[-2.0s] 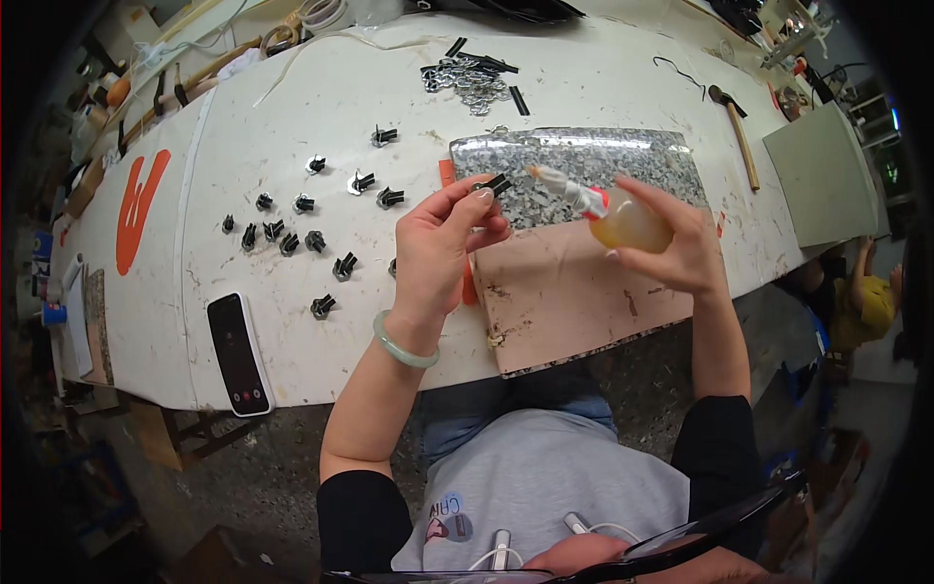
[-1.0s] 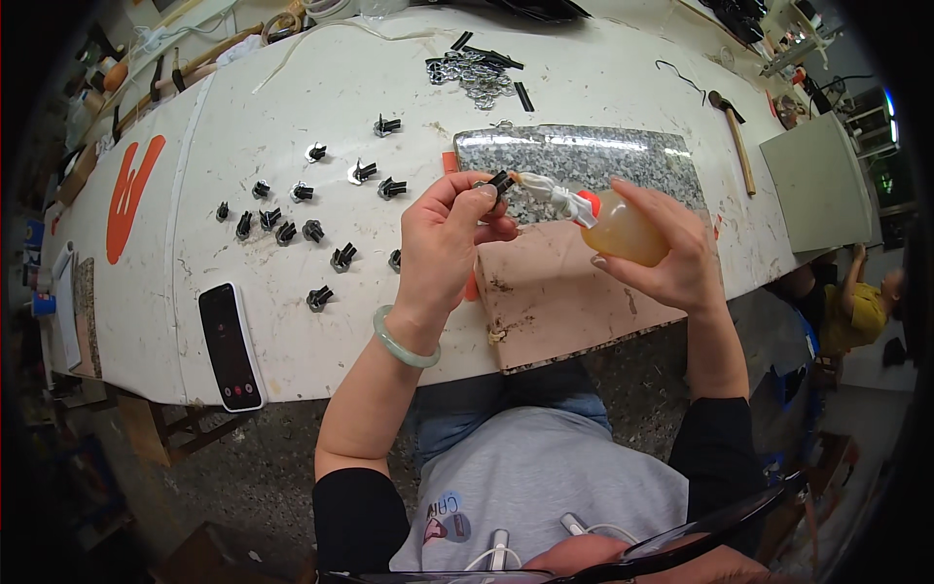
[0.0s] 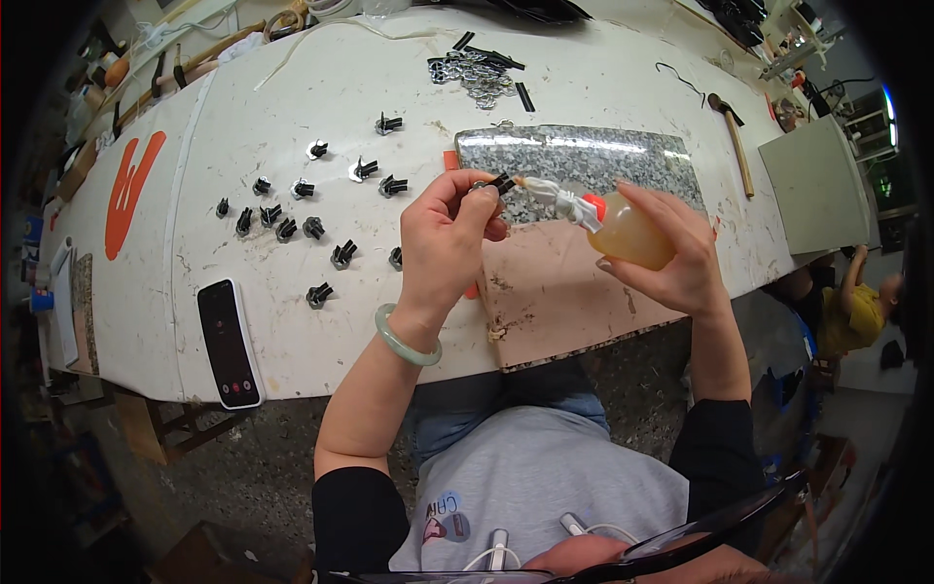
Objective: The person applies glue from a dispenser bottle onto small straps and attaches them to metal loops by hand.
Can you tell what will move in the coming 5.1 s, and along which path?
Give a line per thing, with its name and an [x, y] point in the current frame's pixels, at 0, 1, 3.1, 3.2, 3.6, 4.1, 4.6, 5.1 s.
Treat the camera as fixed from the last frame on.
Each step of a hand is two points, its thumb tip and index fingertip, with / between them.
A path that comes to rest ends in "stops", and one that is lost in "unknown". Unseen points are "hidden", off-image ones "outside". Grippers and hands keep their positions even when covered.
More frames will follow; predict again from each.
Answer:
glue bottle with red cap: [626, 229] hidden [614, 228] [615, 224] [635, 208] [662, 181] [694, 182] [694, 182]
black strap and metal loop assembly: [499, 185] [492, 187] [494, 192] [498, 191] [495, 182] [463, 127] [288, 141] [289, 138]
left hand: [486, 190]/[492, 183] [482, 190]/[492, 184] [487, 194]/[498, 188] [487, 194]/[498, 188] [474, 189]/[483, 180] [398, 148]/[397, 139] [277, 146]/[269, 146] [239, 138]/[237, 143]

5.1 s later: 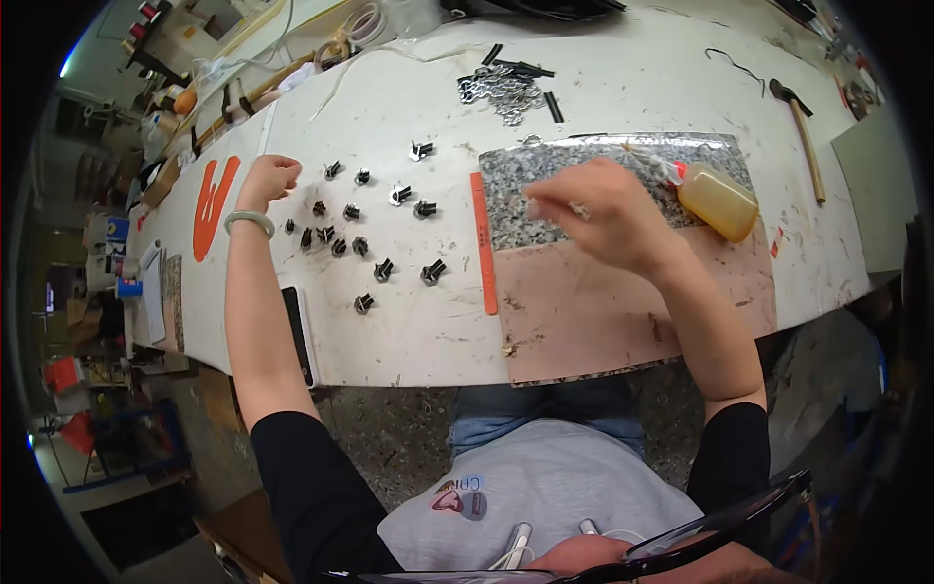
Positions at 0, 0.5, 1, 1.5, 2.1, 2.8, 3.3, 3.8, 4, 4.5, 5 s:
small black strap: [553, 107] [552, 102] [529, 84] [530, 193] [513, 218] [514, 227] [515, 225] [513, 222] [513, 218] [517, 228] [518, 232]
silver metal loop: hidden [471, 96] [476, 92] [520, 210] [499, 213] [511, 223] [505, 210] [503, 208] [499, 204] [504, 209] [506, 210]
left hand: [301, 165]/[301, 168] [475, 86]/[467, 84] [472, 84]/[463, 90] [507, 212]/[518, 195] [479, 210]/[495, 188] [491, 219]/[510, 204] [497, 215]/[503, 193] [493, 214]/[498, 197] [489, 211]/[493, 193] [493, 218]/[496, 197] [496, 219]/[500, 200]
right hand: [544, 218]/[534, 194] [552, 125]/[565, 111] [541, 93]/[544, 79] [537, 205]/[534, 193] [533, 224]/[522, 211] [536, 232]/[527, 219] [536, 239]/[521, 207] [544, 237]/[528, 232] [547, 242]/[532, 236] [542, 244]/[524, 233] [540, 242]/[523, 233]

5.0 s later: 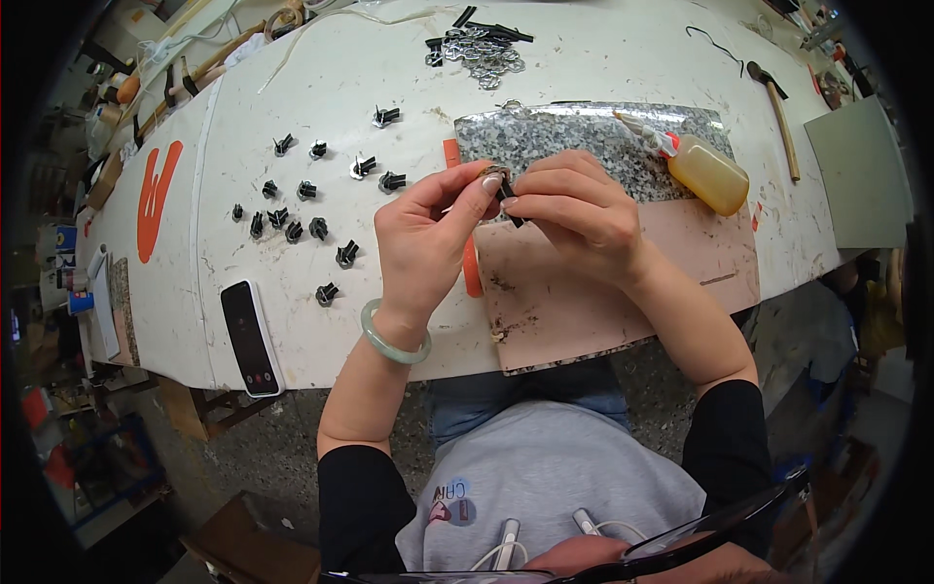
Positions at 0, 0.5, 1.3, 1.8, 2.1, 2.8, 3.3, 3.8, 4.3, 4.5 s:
small black strap: [509, 201] [524, 201] [525, 181] [525, 175] [523, 172] [510, 168] [503, 171] [506, 173] [515, 186] [515, 194]
silver metal loop: [496, 177] [509, 186] [517, 181] [515, 179] [513, 177] [509, 175] [503, 179] [506, 179] [514, 192] [512, 197]
left hand: [485, 186]/[487, 166] [501, 192]/[505, 178] [514, 195]/[523, 175] [510, 183]/[504, 161] [506, 186]/[507, 170] [496, 190]/[491, 170] [487, 194]/[483, 175] [489, 198]/[481, 177] [500, 209]/[492, 189] [498, 207]/[489, 187]
right hand: [534, 213]/[519, 202] [538, 199]/[524, 187] [533, 180]/[527, 166] [544, 179]/[526, 176] [546, 172]/[529, 165] [537, 167]/[523, 164] [528, 170]/[519, 164] [527, 178]/[527, 165] [533, 184]/[533, 149] [533, 192]/[505, 164]

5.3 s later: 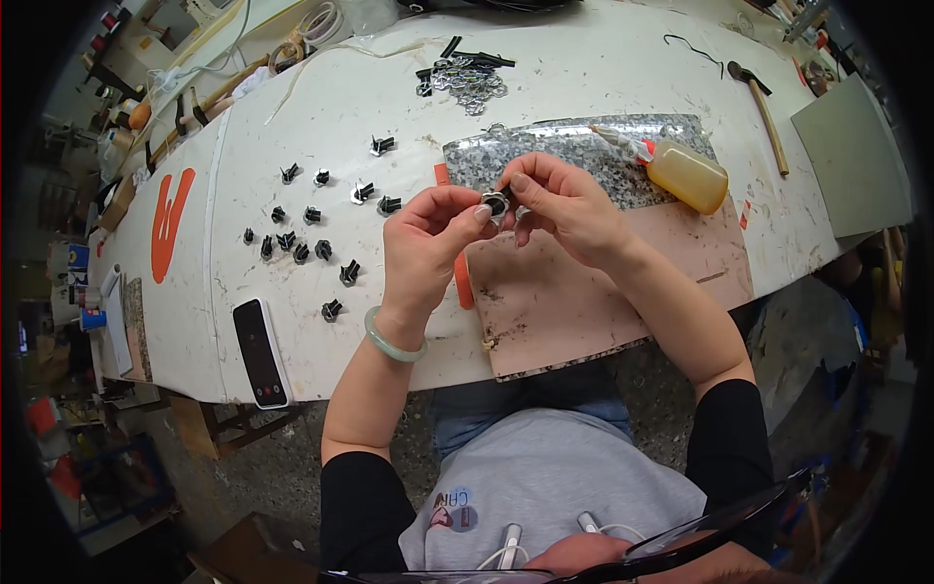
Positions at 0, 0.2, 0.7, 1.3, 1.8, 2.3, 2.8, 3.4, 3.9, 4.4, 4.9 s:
small black strap: [501, 201] [501, 196] [543, 215] [506, 194] [500, 206] [497, 203] stops
silver metal loop: [495, 206] [497, 201] [535, 215] [497, 204] [497, 208] [493, 208] [493, 203] [500, 202] [493, 209] stops
left hand: [481, 212]/[479, 198] [480, 206]/[478, 191] [511, 205]/[537, 220] [478, 205]/[489, 189] [483, 210]/[490, 198] [488, 213]/[497, 189] [479, 205]/[486, 191] [489, 205]/[498, 190] [489, 214]/[491, 193] [482, 208]/[483, 190] [489, 213]/[493, 187]
right hand: [516, 182]/[502, 186] [520, 183]/[508, 176] [551, 205]/[540, 207] [531, 197]/[513, 168] [519, 200]/[505, 188] [515, 205]/[511, 191] [522, 188]/[515, 173] [521, 192]/[514, 166] [523, 192]/[511, 163] [515, 200]/[512, 172] [514, 203]/[505, 183]

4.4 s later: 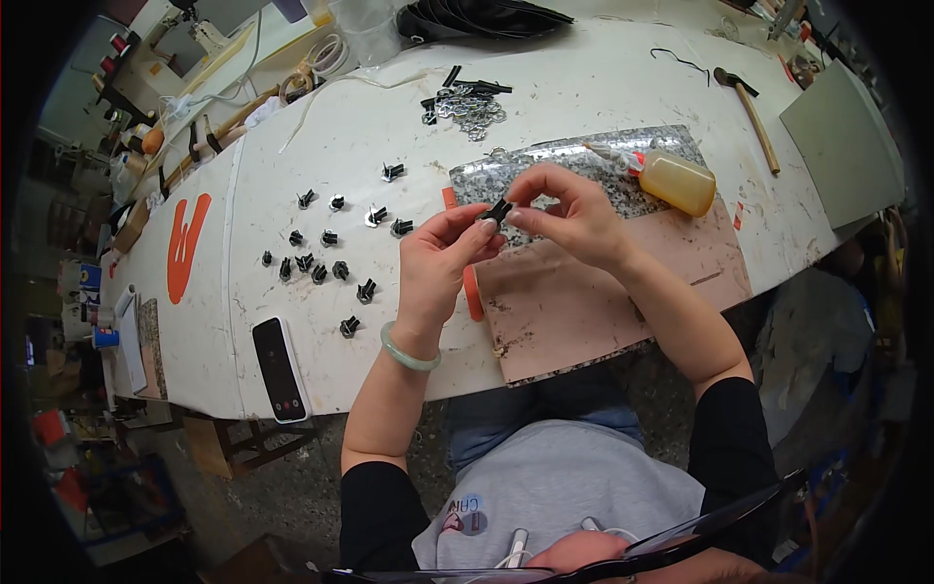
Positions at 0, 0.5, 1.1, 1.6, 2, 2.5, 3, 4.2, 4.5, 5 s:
left hand: [486, 225]/[486, 209] [493, 230]/[495, 206] [480, 216]/[490, 201] [489, 215]/[491, 192] [486, 221]/[497, 215] [486, 222]/[496, 214] [479, 216]/[497, 216] stops
right hand: [516, 217]/[512, 191] [514, 220]/[506, 202] [520, 226]/[512, 217] [522, 212]/[506, 195] [519, 207]/[507, 195] [512, 219]/[503, 198] [516, 221]/[515, 210] [518, 222]/[515, 210] [513, 230]/[509, 221] [520, 221]/[520, 212]

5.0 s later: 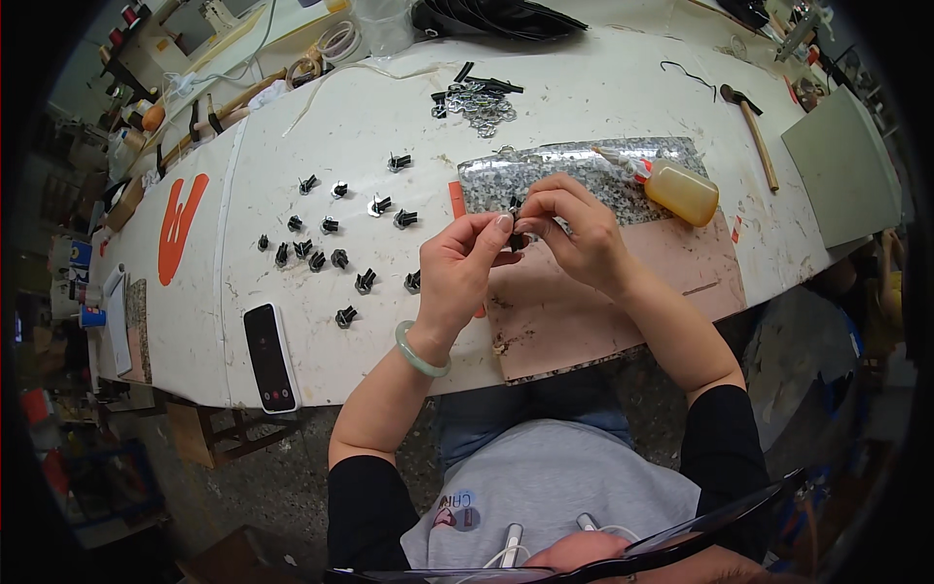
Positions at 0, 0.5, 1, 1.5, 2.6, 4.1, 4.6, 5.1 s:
silver metal loop: [515, 215] [515, 218] [506, 219] hidden [509, 210] [473, 203] [501, 210] [510, 219]
left hand: [501, 222]/[511, 219] [498, 217]/[517, 227] [494, 217]/[508, 219] [489, 217]/[499, 216] [499, 215]/[505, 212] [465, 201]/[472, 197] [489, 211]/[500, 193] [493, 218]/[503, 205]
right hand: [530, 220]/[532, 211] [528, 230]/[535, 222] [527, 230]/[519, 214] [524, 232]/[511, 211] [531, 235]/[527, 232] [528, 239]/[524, 225] [534, 205]/[525, 202] [528, 222]/[519, 219]

